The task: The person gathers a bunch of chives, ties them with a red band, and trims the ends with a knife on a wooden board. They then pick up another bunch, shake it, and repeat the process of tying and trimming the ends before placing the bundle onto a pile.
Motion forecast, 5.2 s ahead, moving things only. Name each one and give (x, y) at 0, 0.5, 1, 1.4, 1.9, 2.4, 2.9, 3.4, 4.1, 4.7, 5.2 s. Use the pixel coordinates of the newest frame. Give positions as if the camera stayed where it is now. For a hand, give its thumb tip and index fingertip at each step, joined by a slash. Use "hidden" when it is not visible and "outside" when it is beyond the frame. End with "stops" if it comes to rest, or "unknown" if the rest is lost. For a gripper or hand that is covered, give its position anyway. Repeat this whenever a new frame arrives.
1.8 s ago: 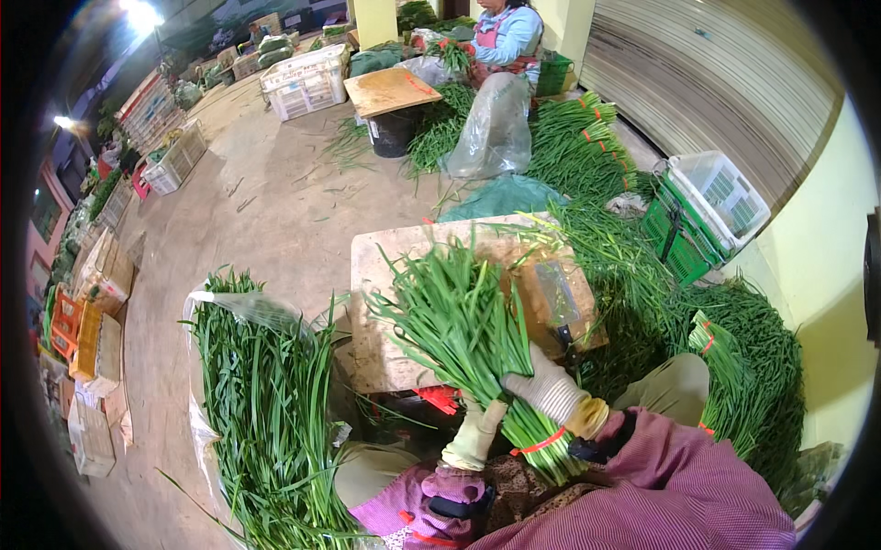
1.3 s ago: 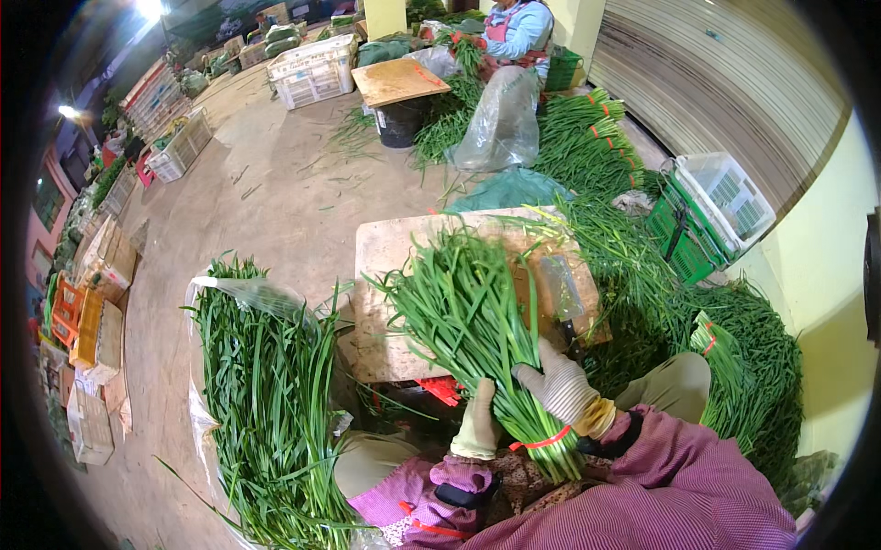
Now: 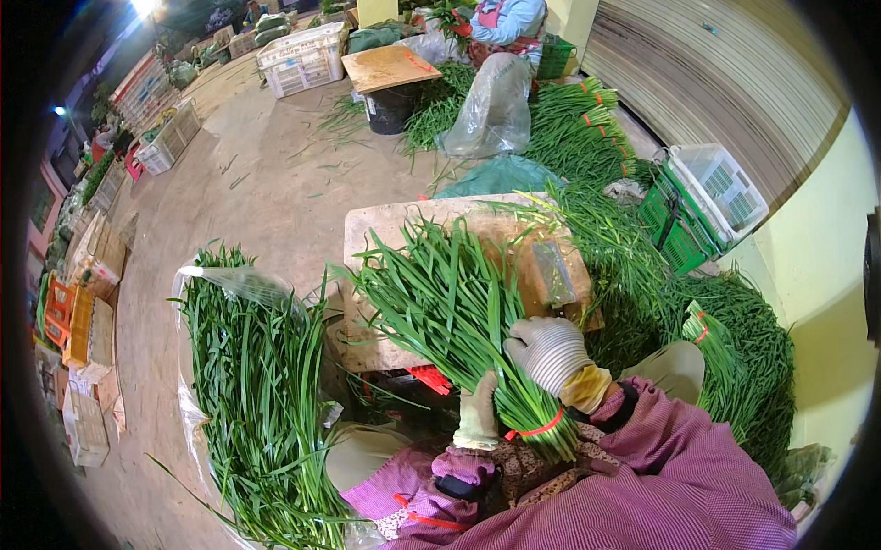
chive bundle tied with a red band: (468, 334) (464, 335) (464, 333) (471, 332) (481, 334) (478, 327) (473, 328) (492, 326) stops
left hand: (491, 370)/(492, 358) (483, 368)/(490, 356) (475, 371)/(491, 359) (476, 373)/(490, 363) (486, 370)/(500, 360) (475, 371)/(494, 362) (467, 367)/(489, 359) (491, 379)/(494, 364) (487, 371)/(496, 365) (481, 365)/(493, 359) (488, 372)/(495, 360)
right hand: (509, 341)/(523, 337) (524, 337)/(523, 343) (589, 245)/(580, 240) (520, 254)/(510, 243) (475, 301)/(476, 294) (537, 164)/(517, 144) (510, 192)/(504, 199) (490, 129)/(490, 141) (489, 212)/(499, 208) (497, 298)/(521, 292) (505, 284)/(499, 275)

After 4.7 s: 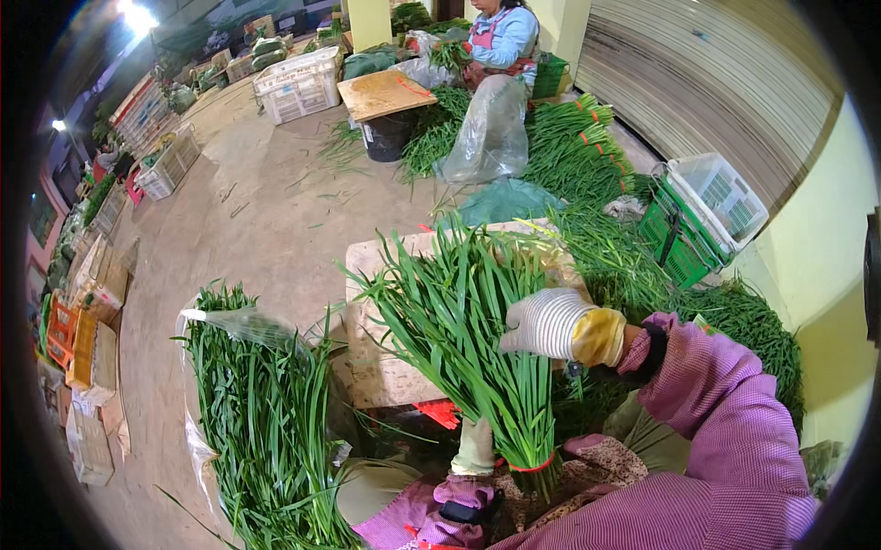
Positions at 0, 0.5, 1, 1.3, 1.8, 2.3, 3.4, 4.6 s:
left hand: (488, 400)/(500, 392) (495, 406)/(502, 393) (496, 407)/(504, 395) (492, 409)/(499, 394) (481, 406)/(493, 393) (492, 407)/(496, 394) (504, 398)/(506, 374) (508, 399)/(496, 383)
right hand: (502, 338)/(525, 329) (510, 323)/(504, 313) (508, 280)/(501, 268) (493, 273)/(503, 281) (537, 217)/(506, 190) (517, 200)/(519, 196) (548, 347)/(536, 309) (538, 416)/(542, 376)

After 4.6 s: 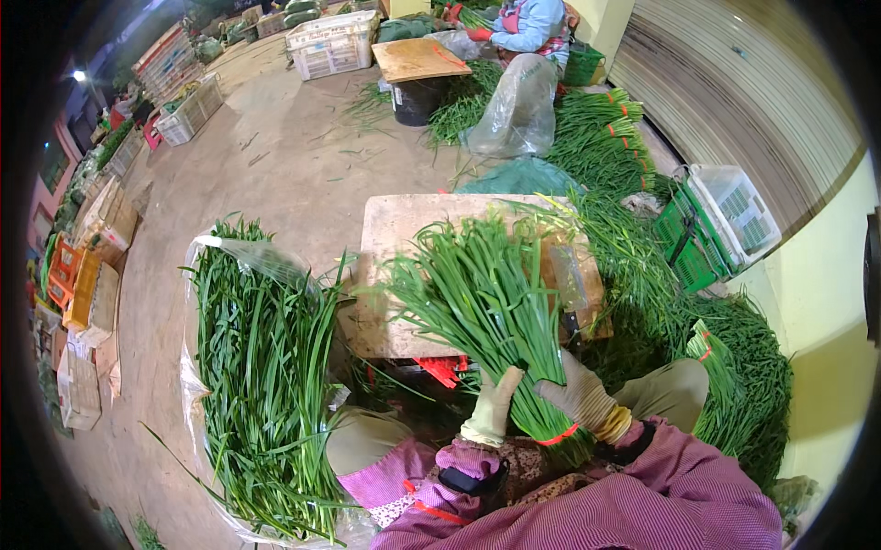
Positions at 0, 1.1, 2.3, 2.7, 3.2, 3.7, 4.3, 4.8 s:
chive bundle tied with a red band: (507, 327) (513, 333) (517, 337) stops
left hand: (512, 363)/(501, 348) (522, 374)/(526, 368) (524, 369)/(528, 365) (527, 371)/(532, 370) (519, 367)/(526, 362) (523, 371)/(528, 368) stops
right hand: (540, 382)/(548, 345) (519, 273)/(509, 257) (491, 306)/(484, 296) (499, 325)/(504, 316) (512, 230)/(503, 232) (497, 321)/(494, 309) (497, 241)/(496, 229) (531, 268)/(522, 258)

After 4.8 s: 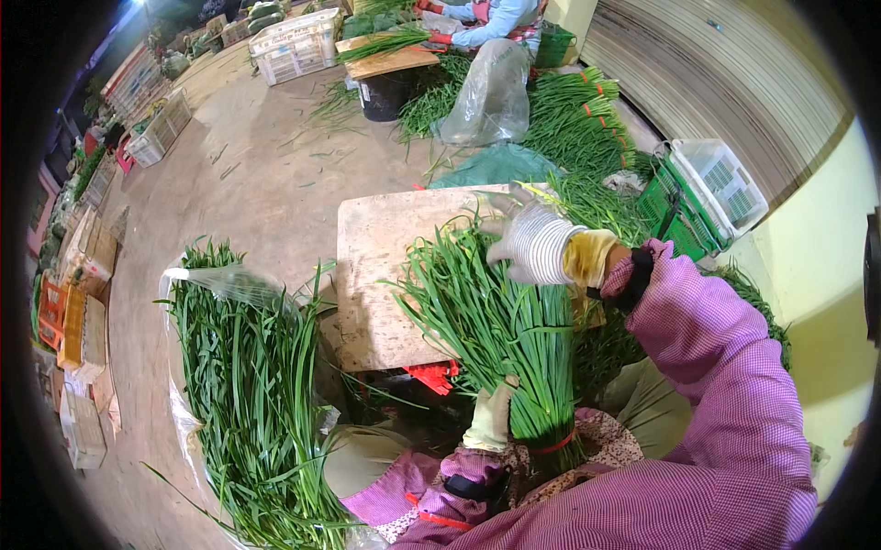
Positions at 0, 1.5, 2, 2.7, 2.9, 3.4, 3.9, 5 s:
chive bundle tied with a red band: (507, 337) (505, 340) (500, 337) (506, 339) (504, 337) (501, 335) (486, 337) (504, 317)
left hand: (510, 375)/(517, 369) (512, 376)/(520, 373) (498, 379)/(511, 368) (494, 371)/(511, 366) (498, 382)/(511, 371) (493, 370)/(510, 362) (489, 372)/(496, 353) (499, 350)/(503, 340)
right hand: (514, 265)/(503, 255) (483, 274)/(494, 277) (531, 145)/(533, 122) (491, 297)/(489, 285) (507, 181)/(494, 168) (528, 277)/(524, 266) (514, 221)/(513, 218) (532, 375)/(545, 335)

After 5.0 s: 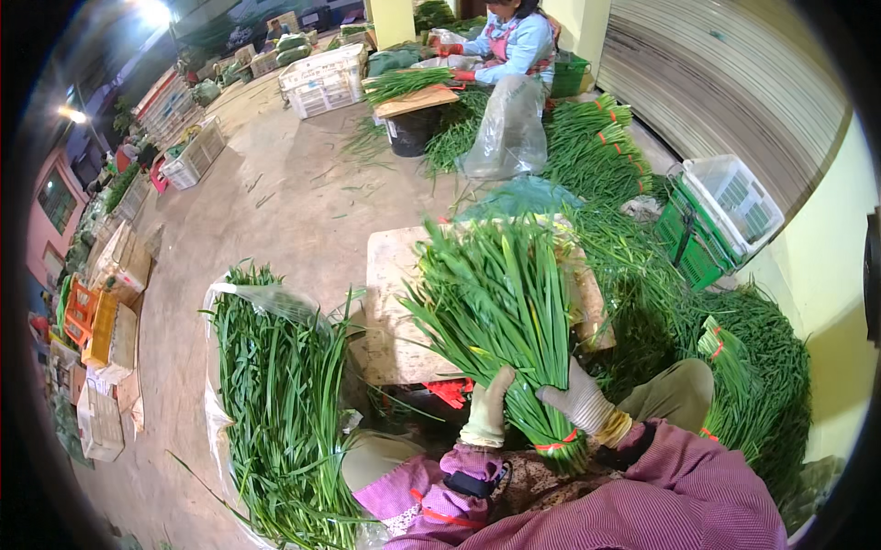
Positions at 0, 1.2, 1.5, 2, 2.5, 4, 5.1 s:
chive bundle tied with a red band: (512, 337) (502, 358) (501, 355) (498, 360) (495, 358) (524, 350) (517, 356)
left hand: (506, 365)/(512, 358) (501, 381)/(504, 368) (491, 379)/(506, 375) (487, 383)/(497, 372) (488, 384)/(501, 376) (503, 384)/(514, 375) (512, 386)/(515, 381)
right hand: (536, 389)/(551, 353) (507, 361)/(518, 361) (518, 356)/(509, 362) (532, 335)/(536, 339) (527, 350)/(526, 357) (555, 252)/(569, 258) (508, 269)/(495, 288)

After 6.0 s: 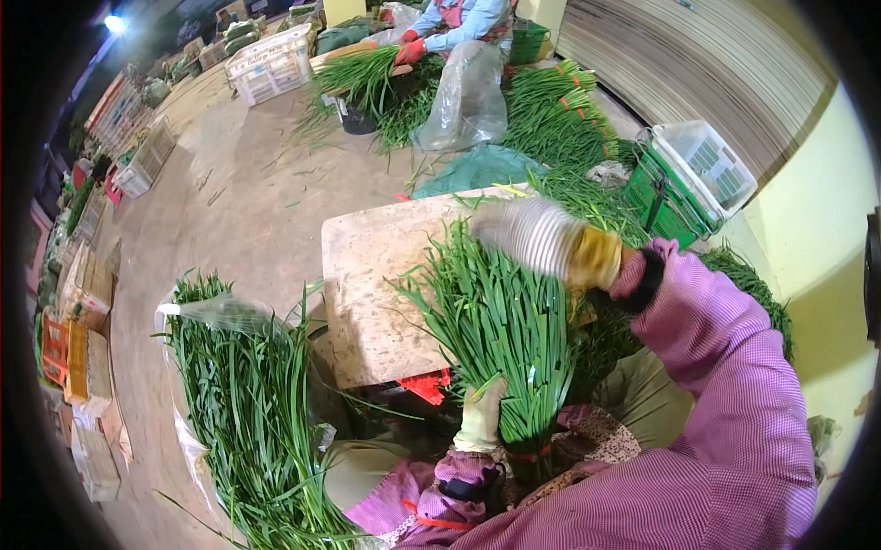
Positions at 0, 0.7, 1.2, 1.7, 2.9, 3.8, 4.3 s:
chive bundle tied with a red band: (507, 344) (512, 344) (507, 345) (494, 344) (477, 346) stops
left hand: (498, 378)/(506, 370) (496, 377)/(503, 369) (488, 365)/(508, 354) (478, 368)/(493, 362) (475, 370)/(484, 362) stops
right hand: (486, 231)/(478, 229) (486, 208)/(488, 198) (506, 308)/(504, 301) (526, 345)/(527, 337) (493, 341)/(506, 333) (488, 352)/(501, 335) (491, 351)/(502, 340)

